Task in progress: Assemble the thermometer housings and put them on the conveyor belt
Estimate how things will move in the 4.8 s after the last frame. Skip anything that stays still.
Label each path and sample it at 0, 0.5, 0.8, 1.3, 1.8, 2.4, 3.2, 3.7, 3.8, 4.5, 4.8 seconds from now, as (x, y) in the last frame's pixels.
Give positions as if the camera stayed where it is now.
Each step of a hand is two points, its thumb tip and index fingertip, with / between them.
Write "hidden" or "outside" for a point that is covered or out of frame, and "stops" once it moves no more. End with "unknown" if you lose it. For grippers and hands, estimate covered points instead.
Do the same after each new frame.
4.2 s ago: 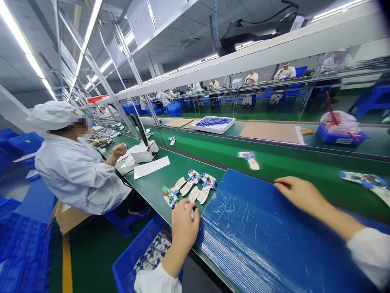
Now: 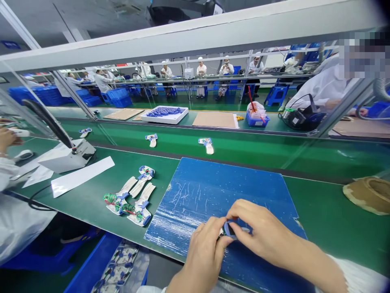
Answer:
white and blue thermometer housing: (228, 230) (226, 229) (227, 229) (225, 227) (221, 233) (220, 235) (223, 239) (222, 234) (221, 235) (215, 231) (217, 237)
left hand: (226, 235)/(232, 223) (225, 234)/(229, 221) (225, 234)/(229, 220) (219, 227)/(223, 217) (221, 223)/(225, 220) (218, 234)/(228, 229) (218, 231)/(230, 222) (225, 239)/(231, 225) (230, 239)/(231, 226) (220, 235)/(221, 221) (229, 242)/(231, 233)
right hand: (235, 221)/(231, 226) (233, 221)/(232, 230) (237, 222)/(230, 224) (236, 235)/(228, 219) (232, 228)/(224, 222) (235, 230)/(227, 228) (236, 234)/(228, 234) (234, 235)/(227, 236) (233, 234)/(225, 237) (234, 232)/(227, 229) (231, 231)/(222, 235)

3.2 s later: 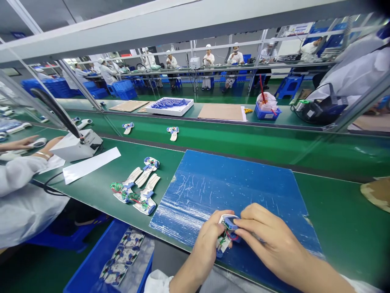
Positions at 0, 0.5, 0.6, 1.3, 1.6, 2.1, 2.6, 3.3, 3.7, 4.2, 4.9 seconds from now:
white and blue thermometer housing: (227, 231) (227, 225) (228, 226) (225, 220) (229, 228) (222, 235) (222, 230) (223, 235) (223, 235) (222, 233) (227, 229)
left hand: (222, 223)/(234, 215) (229, 232)/(235, 219) (234, 232)/(235, 219) (224, 228)/(225, 214) (233, 235)/(235, 226) (240, 243)/(236, 244) (235, 238)/(236, 235) (240, 247)/(241, 242) (238, 247)/(240, 241) (237, 246)/(238, 241) (228, 243)/(230, 224)
right hand: (241, 228)/(233, 227) (239, 228)/(231, 229) (237, 227)/(229, 229) (238, 225)/(232, 222) (236, 225)/(226, 228) (228, 225)/(227, 233) (230, 224)/(224, 230) (231, 229)/(232, 240) (234, 229)/(235, 242) (232, 226)/(232, 236) (237, 220)/(234, 228)

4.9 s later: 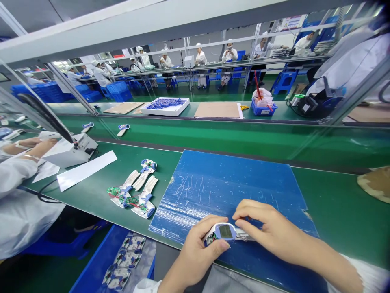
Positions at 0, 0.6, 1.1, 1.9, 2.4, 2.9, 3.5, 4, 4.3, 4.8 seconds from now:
white and blue thermometer housing: (225, 233) (225, 234) (224, 231) (216, 225) (219, 187) (222, 144) stops
white and blue thermometer housing: (145, 200) (145, 200) (145, 200) (145, 200) (145, 200) (144, 203) (151, 209) (185, 214) (200, 221) (197, 227)
left hand: (229, 244)/(230, 224) (226, 249)/(227, 225) (216, 240)/(219, 221) (206, 205)/(214, 207) (185, 211)/(192, 208) (141, 210)/(136, 223) (138, 212)/(138, 205) (177, 222)/(182, 208) (199, 234)/(200, 208) (202, 231)/(205, 215)
right hand: (237, 220)/(235, 227) (243, 232)/(238, 233) (244, 231)/(235, 228) (241, 227)/(232, 209) unknown

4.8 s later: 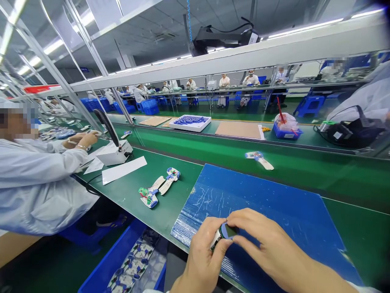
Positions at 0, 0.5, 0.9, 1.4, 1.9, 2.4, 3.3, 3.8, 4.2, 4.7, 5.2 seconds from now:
white and blue thermometer housing: (224, 233) (234, 234) (233, 229) (236, 221) (241, 224) (247, 221) (242, 168) (262, 151) stops
white and blue thermometer housing: (151, 193) (151, 193) (151, 193) (151, 193) (151, 193) (151, 193) (151, 193) (149, 194) (140, 193) (226, 226) (230, 222)
left hand: (228, 239)/(232, 223) (234, 243)/(239, 228) (235, 237)/(239, 231) (234, 231)/(235, 222) (230, 232)/(235, 222) (234, 242)/(242, 227) (211, 204)/(211, 198) (153, 197)/(139, 194) (138, 201)/(125, 194) (218, 239)/(223, 212) (229, 233)/(231, 219)
right hand: (238, 234)/(226, 228) (243, 227)/(236, 232) (246, 233)/(250, 247) (248, 231)/(240, 228) (252, 238)/(239, 237) (253, 240)/(239, 238) (257, 188)/(255, 184) unknown

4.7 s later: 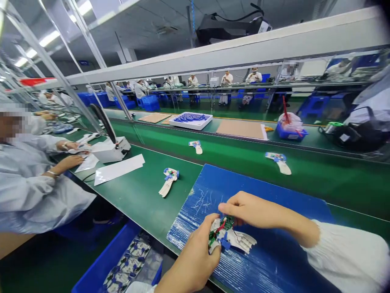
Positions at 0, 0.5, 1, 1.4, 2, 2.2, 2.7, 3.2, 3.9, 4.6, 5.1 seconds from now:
white and blue thermometer housing: (225, 234) (231, 231) (238, 234) (238, 240) (246, 247) (241, 244) (238, 238) (241, 248) (243, 243) (261, 167) (286, 163)
white and blue thermometer housing: (169, 179) (169, 179) (169, 179) (169, 179) (169, 179) (169, 179) (169, 179) (169, 179) (169, 179) (169, 179) (185, 182)
left hand: (217, 248)/(222, 218) (228, 243)/(231, 226) (237, 235)/(237, 225) (236, 242)/(242, 230) (240, 251)/(248, 237) (239, 247)/(245, 237) (237, 237)/(238, 229) (227, 231)/(240, 231) (229, 233)/(241, 232) (190, 194)/(189, 186) (182, 196)/(181, 187)
right hand: (217, 207)/(235, 224) (237, 228)/(227, 217) (244, 236)/(234, 223) (248, 241)/(238, 236) (251, 232)/(252, 242) (251, 237)/(255, 250) (253, 242)/(246, 238) (256, 247)/(245, 244) (249, 242)/(241, 243) (267, 176)/(273, 179) (242, 173)/(244, 183)

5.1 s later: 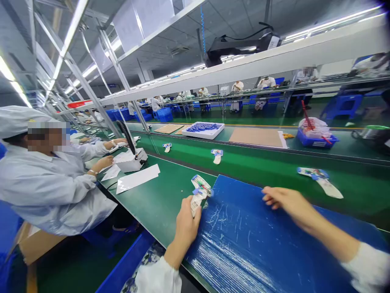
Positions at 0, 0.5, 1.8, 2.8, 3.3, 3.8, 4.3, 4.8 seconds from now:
white and blue thermometer housing: (200, 193) (241, 238) (261, 268) (250, 259) (248, 256) (251, 266) stops
left hand: (197, 207)/(195, 197) (235, 245)/(232, 224) (259, 273)/(266, 256) (254, 262)/(255, 250) (254, 255)/(251, 244) (244, 262)/(250, 243) (255, 273)/(260, 253) (242, 246)/(246, 247)
right hand: (262, 186)/(265, 197) (251, 239)/(245, 230) (269, 252)/(268, 264) (271, 263)/(260, 263) (268, 264)/(259, 259) (275, 270)/(259, 265) (273, 270)/(259, 269) (270, 254)/(261, 240)

